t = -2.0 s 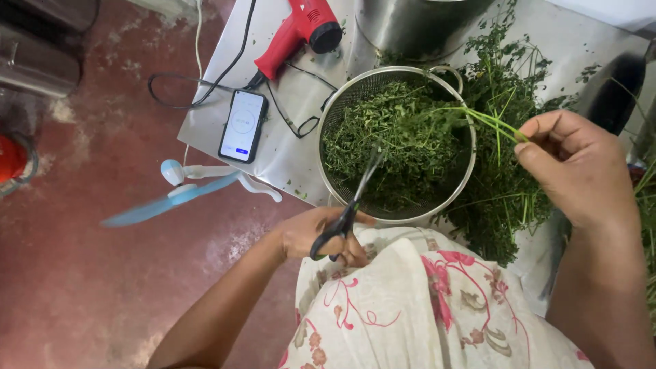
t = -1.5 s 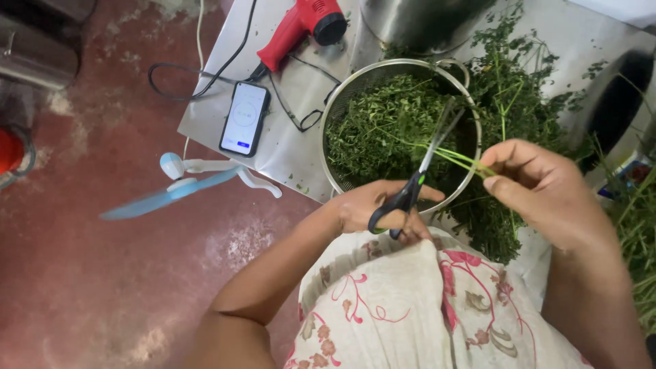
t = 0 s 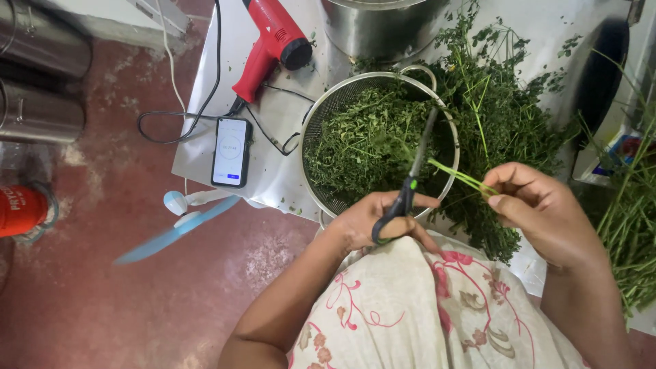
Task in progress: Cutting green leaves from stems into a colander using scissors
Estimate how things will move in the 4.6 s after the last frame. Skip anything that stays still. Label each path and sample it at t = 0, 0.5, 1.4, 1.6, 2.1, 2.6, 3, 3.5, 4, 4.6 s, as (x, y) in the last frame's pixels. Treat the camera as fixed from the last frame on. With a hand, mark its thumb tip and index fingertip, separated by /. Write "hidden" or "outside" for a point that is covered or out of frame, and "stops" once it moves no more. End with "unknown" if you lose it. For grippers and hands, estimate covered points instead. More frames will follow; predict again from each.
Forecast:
black and green scissors: (410, 187) (375, 175) (370, 171) (376, 173) (421, 204) (415, 196) (409, 191) (390, 182) (395, 197) (387, 174)
leafy green stem: hidden hidden (495, 172) (517, 181) (523, 142) (486, 142) (463, 149) (446, 152) (444, 128) (436, 168)
left hand: (414, 223)/(438, 206) (387, 217)/(405, 194) (385, 218)/(407, 177) (392, 220)/(413, 175) (410, 240)/(434, 192) (407, 230)/(424, 184) (396, 224)/(419, 176) (398, 216)/(406, 174) (386, 230)/(412, 188) (395, 211)/(411, 185)
right hand: (491, 199)/(483, 189) outside (501, 182)/(497, 189) (528, 179)/(529, 187) (539, 115)/(530, 129) (493, 103)/(484, 113) (463, 117)/(453, 125) (445, 130)/(434, 139) (443, 146)/(435, 155) (449, 183)/(441, 190)

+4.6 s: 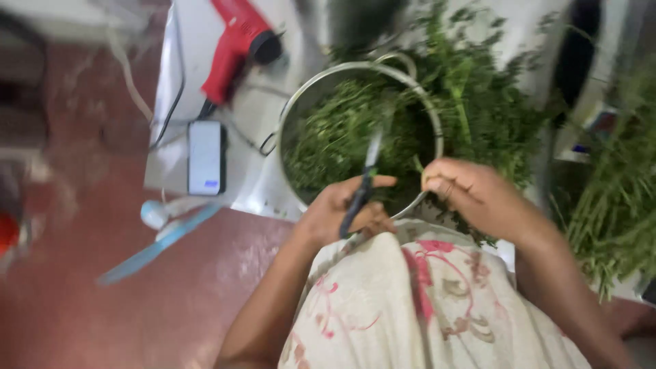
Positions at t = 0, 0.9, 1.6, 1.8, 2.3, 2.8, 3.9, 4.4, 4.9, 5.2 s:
black and green scissors: (369, 176) (365, 156) (356, 160) (364, 159) (368, 163) (358, 161) (330, 145) (315, 150) (204, 161) (106, 176)
long leafy green stem: hidden hidden (535, 143) (597, 150) (491, 151) (491, 151) (425, 159) (399, 172) (356, 191) (251, 202)
left hand: (380, 214)/(395, 185) (390, 190)/(390, 161) (378, 194)/(384, 164) (384, 196)/(392, 165) (386, 203)/(395, 171) (379, 200)/(383, 165) (374, 202)/(366, 151) (351, 205)/(356, 160) (256, 221)/(262, 170) (150, 251)/(155, 193)
right hand: (432, 181)/(425, 188) (529, 171)/(525, 169) (562, 180)/(559, 175) (649, 197)/(647, 191) (519, 209)/(512, 196) (500, 174)/(493, 173) (503, 143)/(502, 141) (441, 161)/(452, 151) (503, 147)/(490, 149) (496, 156)/(495, 160)

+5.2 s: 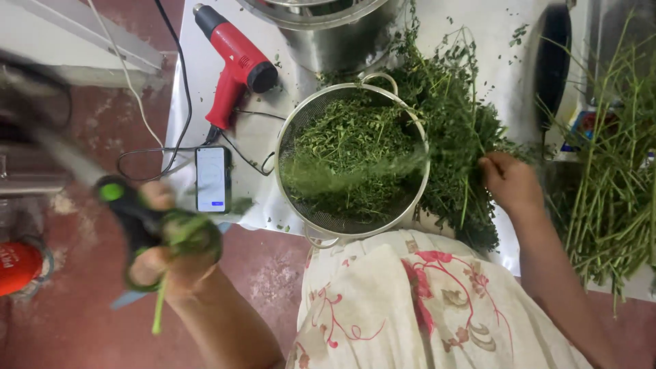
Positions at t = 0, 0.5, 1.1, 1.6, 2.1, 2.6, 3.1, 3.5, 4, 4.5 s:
black and green scissors: (113, 193) (316, 170) (374, 191) (372, 194) (384, 212) (362, 203) (369, 215) (357, 195) (336, 203) (309, 213)
long leafy green stem: (231, 205) (356, 164) (422, 115) (390, 123) (408, 107) (396, 110) (389, 105) (390, 116) (392, 107) (410, 90)
left hand: (150, 257)/(154, 206) (360, 199)/(345, 172) (393, 236)/(390, 190) (366, 226)/(404, 212) (352, 239)/(429, 233) (349, 233)/(407, 217) (356, 251)/(415, 234) (362, 235)/(394, 203) (356, 245)/(351, 202) (311, 253)/(344, 226)
right hand: (482, 160)/(483, 164) (457, 161)/(463, 147) (430, 154)/(432, 136) (426, 151)/(422, 142) (432, 136)/(430, 136) (428, 136)/(427, 140) (417, 134)/(418, 133) (414, 143)/(417, 143) (416, 135)/(419, 132) (433, 120)/(437, 121)

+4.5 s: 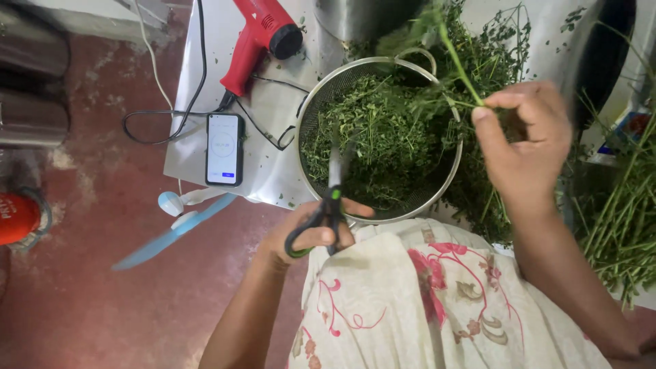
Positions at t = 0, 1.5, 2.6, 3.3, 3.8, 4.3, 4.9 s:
black and green scissors: (334, 196) (375, 175) (388, 170) (389, 193) (396, 164) (383, 184) (378, 154)
long leafy green stem: (459, 70) (432, 115) (450, 132) (456, 107) (445, 126) (462, 108) (465, 128)
left hand: (335, 238)/(368, 212) (381, 217)/(411, 182) (393, 208)/(420, 198) (380, 228)/(418, 217) (391, 208)/(430, 190) (385, 218)/(413, 200) (392, 185)/(412, 176)
right hand: (481, 106)/(486, 108) (467, 137)/(464, 139) (499, 141)/(498, 148) (506, 126)/(495, 121) (492, 141)/(483, 134) (513, 132)/(504, 126) (516, 148)/(508, 143)

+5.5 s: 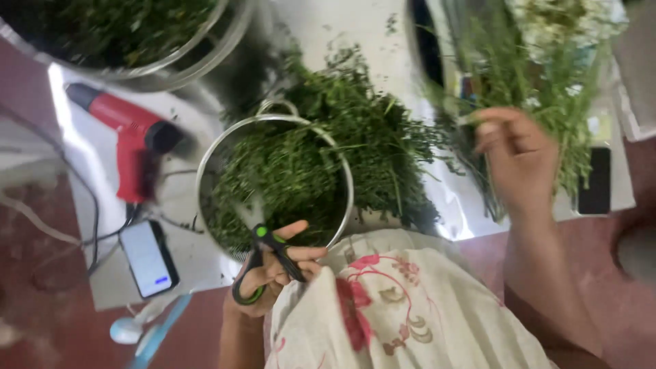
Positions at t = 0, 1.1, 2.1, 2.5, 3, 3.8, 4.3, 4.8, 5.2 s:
black and green scissors: (261, 234) (275, 235) (297, 238) (291, 227) (289, 226) (304, 214) (312, 214) (304, 208) (302, 200)
thin leafy green stem: hidden (386, 126) (256, 153) (256, 153) (283, 125) (289, 132) (308, 127) (307, 134) (306, 149)
left hand: (277, 267)/(302, 224) (279, 275)/(323, 227) (303, 286)/(347, 236) (310, 266)/(339, 233) (315, 254)/(332, 232) (329, 247)/(344, 226) (337, 250)/(351, 221) (327, 244)/(345, 213) (327, 230)/(344, 212)
right hand: (492, 121)/(481, 136) (419, 143)/(421, 139) (281, 167)/(281, 167) (280, 169)/(280, 163) (298, 137)/(297, 132) (307, 147)/(306, 144) (326, 142)/(324, 139) (332, 150)/(331, 148) (330, 162)/(330, 161)

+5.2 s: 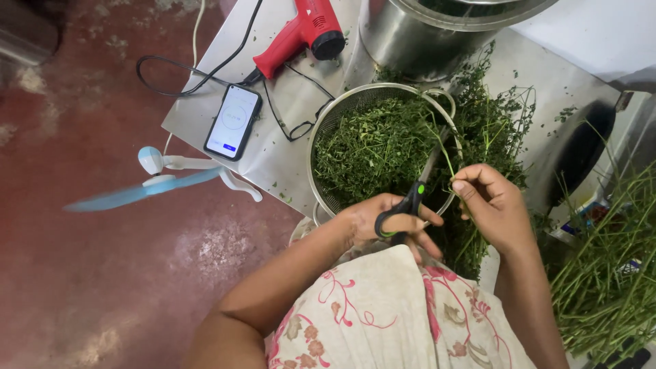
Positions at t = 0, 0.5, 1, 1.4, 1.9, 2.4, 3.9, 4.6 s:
black and green scissors: (418, 191) (407, 196) (414, 185) (390, 203) (407, 194) (399, 197) (389, 180) (415, 188)
thin leafy green stem: (447, 156) (449, 149) (438, 159) (463, 143) (447, 148) (460, 147) (495, 168) hidden
left hand: (422, 229)/(441, 226) (414, 237)/(435, 219) (420, 221)/(437, 220) (391, 237)/(408, 224) (411, 230)/(426, 225) (401, 236)/(418, 226) (396, 208)/(407, 211) (425, 230)/(433, 204)
right hand: (458, 181)/(456, 180) (466, 174)/(464, 173) (459, 181)/(457, 184) (488, 168)/(488, 172) (483, 165)/(483, 170) (493, 173)/(494, 175) (522, 200)/(521, 198) outside

